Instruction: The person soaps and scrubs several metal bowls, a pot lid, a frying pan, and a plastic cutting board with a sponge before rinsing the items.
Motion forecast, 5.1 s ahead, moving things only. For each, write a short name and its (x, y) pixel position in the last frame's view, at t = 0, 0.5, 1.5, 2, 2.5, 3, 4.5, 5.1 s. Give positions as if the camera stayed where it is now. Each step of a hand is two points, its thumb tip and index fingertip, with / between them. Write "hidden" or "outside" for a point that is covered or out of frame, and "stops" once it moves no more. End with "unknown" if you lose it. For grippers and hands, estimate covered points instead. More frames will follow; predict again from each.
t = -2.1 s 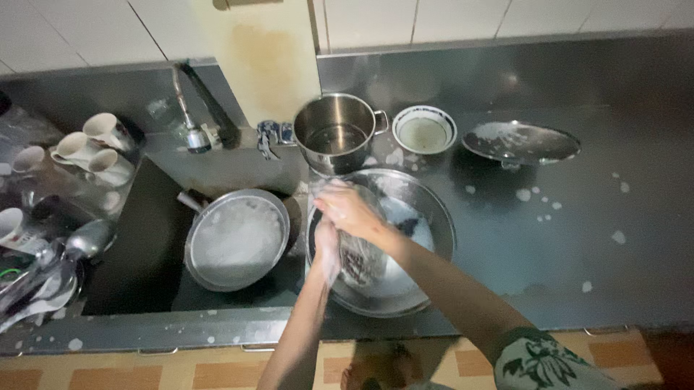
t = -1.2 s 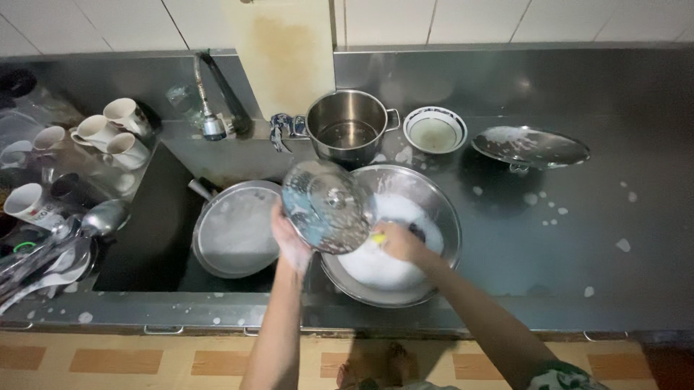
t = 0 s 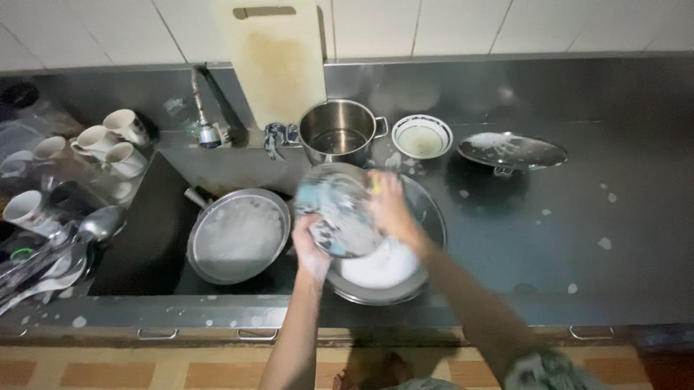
small glass pot lid: (338, 210) (353, 206) (358, 234) (368, 238) (369, 244) (362, 255) (360, 238) (365, 244)
yellow and green sponge: (375, 187) (368, 207) (355, 244) (354, 222) hidden hidden hidden (333, 203)
left hand: (316, 213)/(320, 204) (311, 206)/(325, 195) (319, 231)/(318, 217) (332, 241)/(324, 223) (324, 238)/(323, 240) (325, 227)/(323, 223) (323, 231)/(323, 223) (324, 238)/(318, 231)
right hand: (362, 200)/(367, 173) (393, 187)/(384, 188) (351, 254)/(356, 251) (365, 236)/(353, 203) (347, 213)/(350, 211) (334, 218)/(338, 209) (333, 223)/(330, 220) (337, 203)/(331, 191)

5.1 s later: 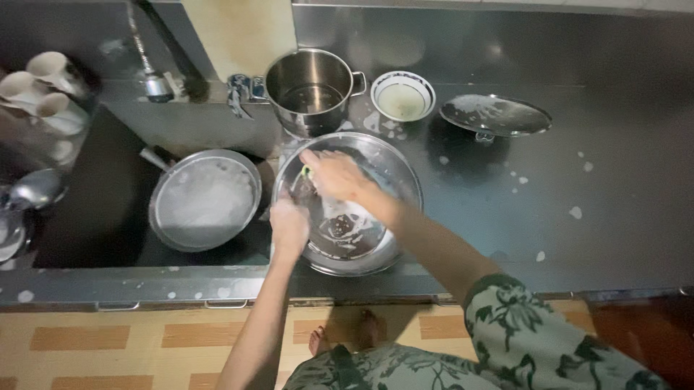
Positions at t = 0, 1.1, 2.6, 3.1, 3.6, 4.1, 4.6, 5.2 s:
small glass pot lid: (342, 214) (350, 208) (301, 191) (289, 184) (304, 186) (329, 198) (340, 192) (344, 161)
yellow and green sponge: (308, 171) (326, 163) (348, 181) (344, 208) (363, 186) (343, 180) (344, 175) hidden
left hand: (298, 208)/(292, 200) (305, 181)/(302, 177) (262, 177)/(260, 144) (260, 167)/(266, 131) (266, 171)/(273, 136) (293, 190)/(292, 165) (297, 186)/(303, 157) (310, 184)/(331, 186)
right hand: (312, 171)/(306, 157) (333, 162)/(334, 159) (358, 174)/(353, 164) (356, 225)/(359, 201) (361, 198)/(363, 189) (345, 190)/(342, 174) (341, 182)/(336, 167) (360, 154)/(358, 141)

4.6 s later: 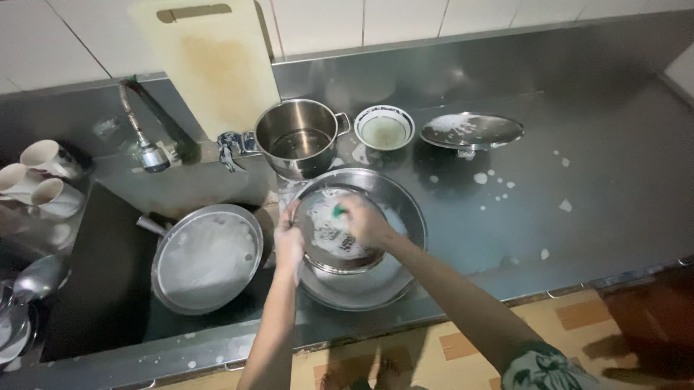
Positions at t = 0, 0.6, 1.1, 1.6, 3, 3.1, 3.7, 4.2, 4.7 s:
small glass pot lid: (338, 227) (337, 198) (316, 222) (337, 244) (318, 215) (318, 211) (319, 212) (332, 236) (308, 213)
yellow and green sponge: (340, 211) hidden hidden hidden hidden hidden (324, 226) (312, 209) hidden
left hand: (297, 230)/(297, 201) (308, 225)/(328, 223) (295, 198)/(316, 211) (320, 215)/(328, 226) (310, 197)/(311, 203) (316, 197)/(313, 193) (289, 196)/(309, 197) (317, 218)/(324, 218) (266, 206)/(288, 189)
right hand: (339, 219)/(331, 205) (353, 190)/(348, 177) (319, 208)/(314, 207) (320, 202)/(319, 192) (344, 279)/(336, 270) (342, 268)/(331, 260) (318, 206)/(317, 199) (303, 198)/(301, 195) (335, 214)/(342, 193)

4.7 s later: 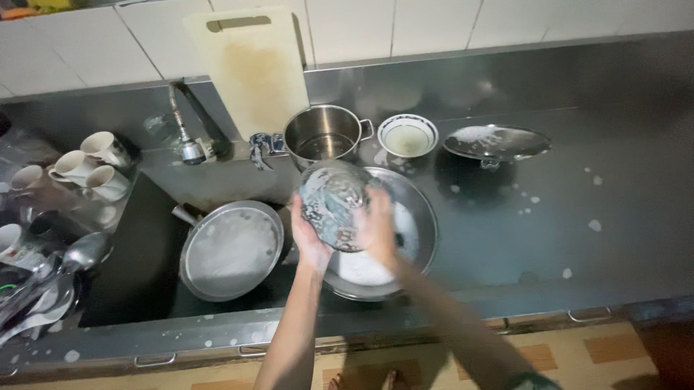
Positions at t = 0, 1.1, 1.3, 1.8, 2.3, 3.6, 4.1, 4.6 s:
small glass pot lid: (335, 206) (363, 191) (351, 220) (366, 231) (370, 238) (310, 230) (300, 226) (251, 225)
left hand: (297, 195)/(319, 182) (365, 227)/(364, 221) (329, 210)/(335, 204) (327, 233)/(327, 234) (333, 236)/(332, 232) (270, 234)/(265, 231) (262, 232)/(255, 220) (209, 233)/(202, 225)
right hand: (360, 209)/(369, 190) (359, 200)/(365, 194) (355, 236)/(358, 225) (353, 237)/(354, 226) (351, 223)/(342, 205) (350, 214)/(351, 207) (330, 216)/(328, 215) (337, 221)/(342, 212)

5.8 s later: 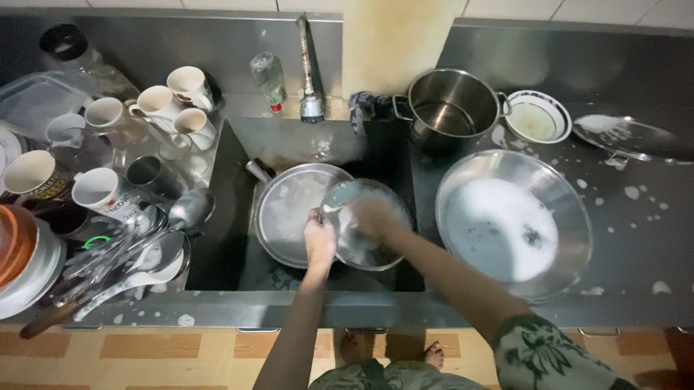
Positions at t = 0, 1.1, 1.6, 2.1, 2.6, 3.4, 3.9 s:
small glass pot lid: (365, 224) (352, 219) (354, 215) (344, 218) (339, 223) (336, 201) (331, 214)
left hand: (326, 215)/(327, 211) (312, 223)/(314, 215) (316, 219)/(313, 214) (305, 220)/(304, 212) (304, 219)/(299, 216) (300, 215)/(322, 205) (307, 197)/(332, 194)
right hand: (350, 227)/(353, 221) (330, 236)/(330, 224) (329, 238)/(328, 224) (333, 247)/(329, 230) (342, 222)/(337, 197) (368, 186)/(359, 175) (320, 228)/(321, 217)

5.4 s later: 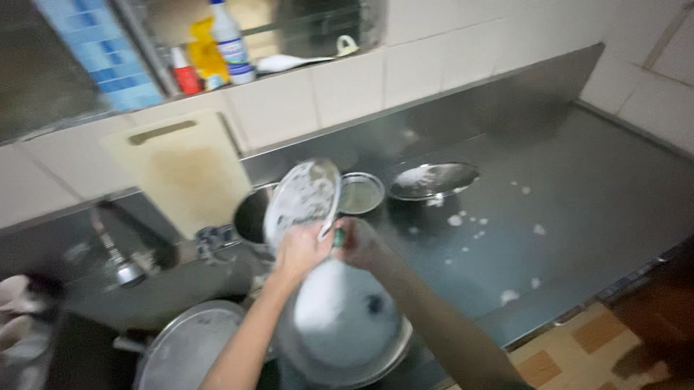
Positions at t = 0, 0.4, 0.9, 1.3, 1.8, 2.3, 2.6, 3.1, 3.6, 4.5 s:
small glass pot lid: (303, 205) (413, 171) (420, 182) (414, 180) (415, 171) stops
yellow and green sponge: (338, 236) (393, 212) (450, 188) (428, 195) (402, 204) (336, 239) (272, 236) (239, 211) (244, 199) hidden
cream plastic cutting board: (186, 177) (186, 177) (186, 177) (186, 177) (186, 177) (186, 177) (186, 177) (186, 180) (187, 183) (156, 248)
left hand: (332, 232)/(326, 235) (414, 202)/(410, 197) (427, 198)/(423, 193) (417, 199)/(416, 188) (385, 215)/(389, 210) (313, 234)/(314, 230) (220, 240)/(219, 233) (172, 212)/(144, 206) (167, 203)/(155, 196) (92, 266)/(109, 257)
right hand: (333, 246)/(331, 237) (436, 194)/(429, 197) (444, 189)/(439, 189) (433, 196)/(428, 195) (395, 207)/(392, 205) (326, 231)/(321, 228) (259, 227)/(256, 214) (226, 201)/(247, 171) (239, 187)/(254, 171) (225, 226)/(223, 218)

